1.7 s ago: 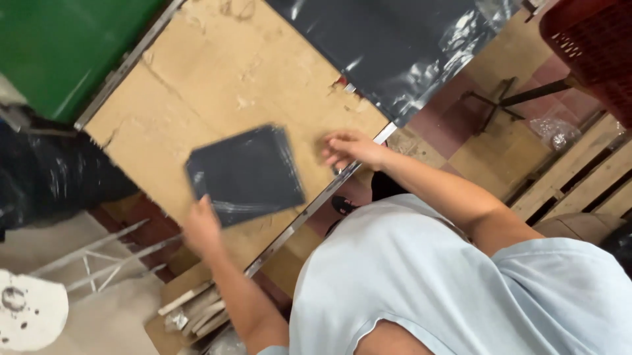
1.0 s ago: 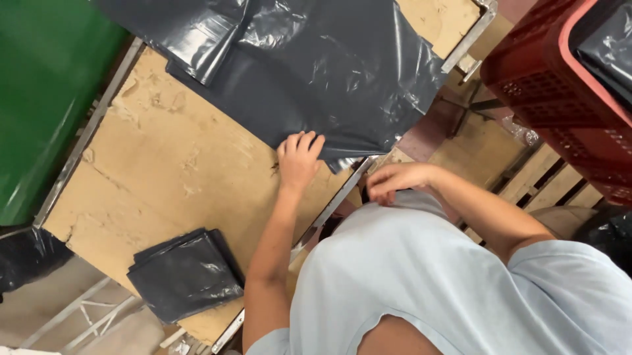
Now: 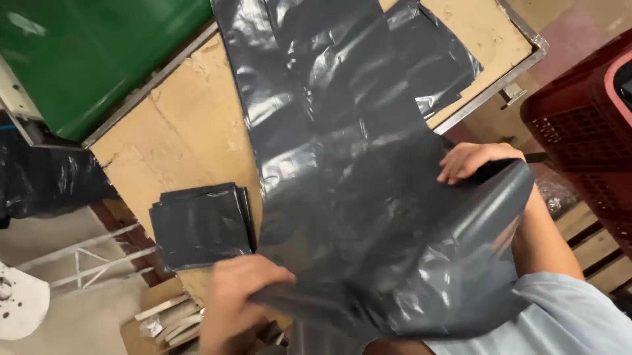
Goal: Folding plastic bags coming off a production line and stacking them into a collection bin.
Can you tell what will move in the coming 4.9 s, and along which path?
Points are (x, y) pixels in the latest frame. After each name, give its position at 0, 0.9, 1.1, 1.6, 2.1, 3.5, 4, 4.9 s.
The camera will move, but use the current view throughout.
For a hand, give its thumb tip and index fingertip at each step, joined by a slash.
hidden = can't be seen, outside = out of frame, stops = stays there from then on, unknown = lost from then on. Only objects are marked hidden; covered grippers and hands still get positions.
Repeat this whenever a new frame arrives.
black plastic bag: (351, 177) (317, 72) (314, 76) (313, 116) (325, 130) (219, 201) (202, 219) (583, 163)
left hand: (281, 285)/(290, 274) (244, 59)/(222, 52) (264, 56)/(268, 62) (217, 109)/(242, 103) (300, 199)/(297, 195) (176, 242)/(167, 245) (167, 222)/(146, 225) (532, 172)/(521, 102)
right hand: (490, 180)/(462, 171) outside outside (377, 120)/(369, 120) (330, 186)/(314, 160) (268, 191)/(269, 169) (226, 213)/(229, 202) (631, 195)/outside

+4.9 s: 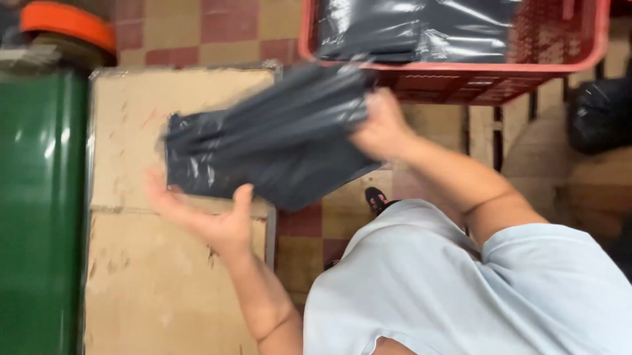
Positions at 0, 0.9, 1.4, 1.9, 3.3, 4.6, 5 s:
black plastic bag: (301, 128) (465, 34) (493, 24) (493, 24) hidden hidden hidden
small ragged black plastic sheet: (197, 158) (210, 163) (329, 140) (596, 192) hidden hidden hidden
left hand: (245, 188)/(157, 186) (207, 178)/(203, 198) (322, 157)/(306, 180) (390, 191)/(390, 181) outside (131, 315)/(136, 315) (79, 323)/(90, 316)
right hand: (343, 119)/(346, 105) outside (368, 140)/(381, 87) outside (217, 258)/(210, 251) (147, 199)/(146, 192) (105, 176)/(111, 181)

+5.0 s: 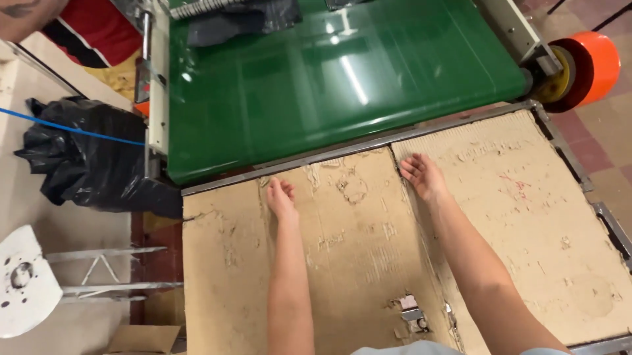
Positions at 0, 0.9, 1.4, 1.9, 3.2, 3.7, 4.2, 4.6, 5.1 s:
black plastic bag: (242, 20) (257, 146) (276, 325) outside outside outside outside outside outside
black plastic bag: (348, 4) (441, 108) (474, 226) stops
left hand: (274, 177)/(280, 182) (259, 229)/(263, 225) outside outside outside outside outside outside outside
right hand: (422, 153)/(413, 154) (465, 186)/(463, 193) (418, 354)/(377, 353) outside outside outside outside outside outside

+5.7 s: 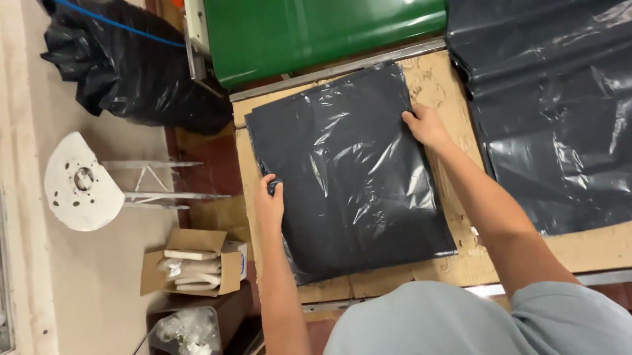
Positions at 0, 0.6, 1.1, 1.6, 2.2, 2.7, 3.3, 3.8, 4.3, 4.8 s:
black plastic bag: (348, 173) (345, 165) (344, 177) (354, 182) (346, 227) (357, 234) (356, 236) (357, 241) (377, 228) (333, 243)
left hand: (280, 184)/(273, 176) (299, 267)/(286, 263) (304, 256)/(286, 248) (363, 203)/(354, 184) (263, 190)/(290, 194) (340, 214)/(329, 195) (336, 260)/(318, 236) (335, 312)/(326, 307) (329, 222)/(321, 221) (416, 239)/(410, 211)
right hand: (403, 114)/(406, 112) (423, 229)/(436, 219) (434, 225)/(452, 201) (371, 107)/(373, 63) (417, 235)/(409, 232) (353, 245)/(354, 215) (329, 254)/(330, 225) (348, 306)/(338, 288) (406, 259)/(399, 258) (520, 247)/(546, 224)

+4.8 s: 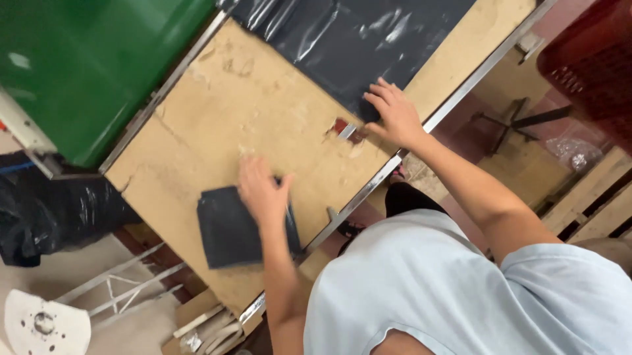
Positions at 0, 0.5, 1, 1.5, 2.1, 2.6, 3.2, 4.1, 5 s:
black plastic bag: (355, 41) outside (415, 42) (410, 73) (368, 58) (380, 74) (370, 46) (378, 35) (376, 50)
left hand: (287, 180)/(263, 163) (354, 94)/(359, 73) (438, 117)/(463, 106) (393, 107)/(394, 88) (279, 52)/(266, 59) (335, 35)/(326, 33) (273, 73)/(306, 46) (349, 48)/(332, 35) (383, 128)/(372, 121)
right hand: (366, 131)/(366, 101) (380, 86)/(383, 74) (459, 154)/(470, 154) (541, 29)/(548, 18) outside outside outside (372, 37)/(355, 21) (411, 89)/(397, 59)

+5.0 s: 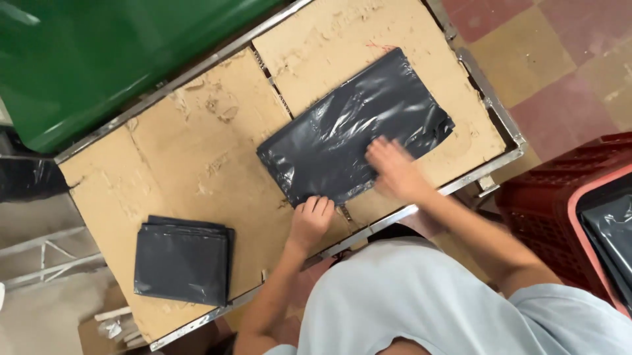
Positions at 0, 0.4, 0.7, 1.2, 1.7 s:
black plastic bag: (355, 130) (378, 136) (387, 112) (392, 111) (227, 203)
left hand: (337, 209)/(330, 198) (349, 140)/(354, 156) (333, 125)/(329, 134) (347, 113)/(331, 109) (188, 259)/(159, 259)
right hand: (375, 180)/(370, 150) (398, 184)/(393, 188) (425, 140)/(418, 150) (420, 134)/(422, 141) (282, 199)/(283, 186)

